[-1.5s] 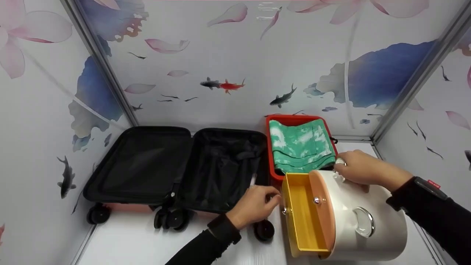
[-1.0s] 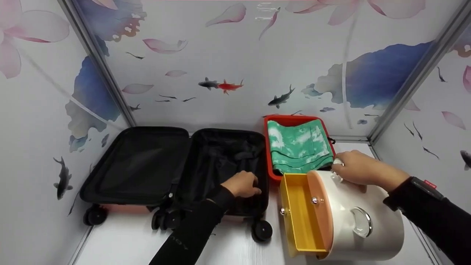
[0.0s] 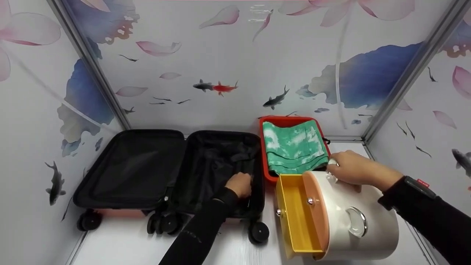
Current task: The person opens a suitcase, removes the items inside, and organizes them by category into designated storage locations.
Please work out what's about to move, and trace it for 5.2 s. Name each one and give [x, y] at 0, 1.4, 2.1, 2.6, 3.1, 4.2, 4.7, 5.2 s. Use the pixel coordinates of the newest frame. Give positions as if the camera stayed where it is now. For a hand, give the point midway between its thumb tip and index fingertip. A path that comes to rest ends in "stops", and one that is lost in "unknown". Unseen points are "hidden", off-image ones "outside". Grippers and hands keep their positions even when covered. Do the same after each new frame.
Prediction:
pink lipstick tube: hidden [251, 164] [271, 152] [299, 188] hidden hidden [307, 243] [307, 243]
left hand: [252, 189] [251, 172] [271, 163] [297, 196] [302, 211] [303, 207] [284, 208] [287, 213]

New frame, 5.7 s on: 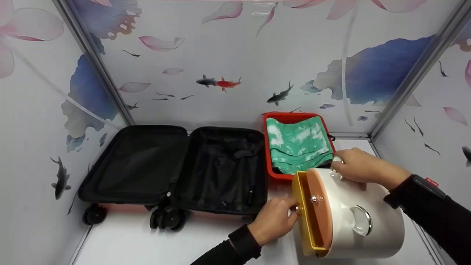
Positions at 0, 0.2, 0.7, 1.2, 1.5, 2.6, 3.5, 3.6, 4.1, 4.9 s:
gray-green drawer: hidden hidden hidden hidden [305, 226] [306, 225] [303, 221] [300, 221] [294, 221] [290, 220]
left hand: [301, 211] [305, 212] [311, 212] [306, 213] [305, 219] [303, 224] [296, 224] [292, 224] [276, 225] [274, 216]

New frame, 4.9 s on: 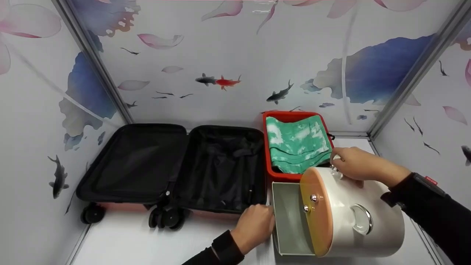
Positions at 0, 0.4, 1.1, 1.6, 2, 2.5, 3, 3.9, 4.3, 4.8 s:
black lipstick tube: [250, 194] hidden hidden hidden hidden hidden [284, 170] hidden hidden [295, 221]
left hand: [273, 215] [269, 183] [254, 184] [256, 187] [255, 185] [259, 179] [289, 172] [295, 217] [296, 215] [285, 208]

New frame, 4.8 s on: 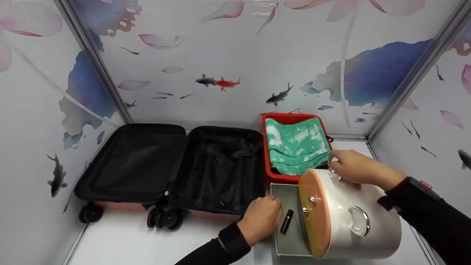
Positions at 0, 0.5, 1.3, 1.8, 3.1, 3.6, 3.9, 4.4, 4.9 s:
gray-green drawer: [291, 221] [289, 220] [294, 221] [297, 221] [303, 225] [303, 225] [303, 225] [303, 225] [306, 224]
left hand: [283, 210] [269, 224] [278, 222] [286, 224] [296, 219] [244, 206] [240, 217] stops
right hand: [332, 167] [332, 167] [330, 168] [330, 166] [331, 166] [330, 166] [332, 164] [338, 168] [345, 169]

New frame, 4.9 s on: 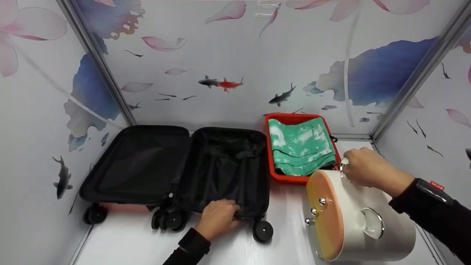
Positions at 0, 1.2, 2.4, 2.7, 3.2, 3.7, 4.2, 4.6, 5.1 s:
white cosmetic organizer case: [361, 216] [379, 217] [394, 187] [392, 178] [384, 164] [375, 152] [372, 145] [371, 142] [371, 140]
yellow drawer: [317, 216] [356, 223] [391, 214] [395, 206] [392, 189] [382, 174] [368, 166] [364, 162] [362, 160]
gray-green drawer: [312, 225] [345, 232] [379, 222] [383, 214] [381, 199] [374, 185] [368, 176] [365, 173] [364, 170]
right hand: [351, 169] [368, 166] [384, 163] [379, 158] [376, 147] [371, 134] [366, 127] [364, 122] [363, 119]

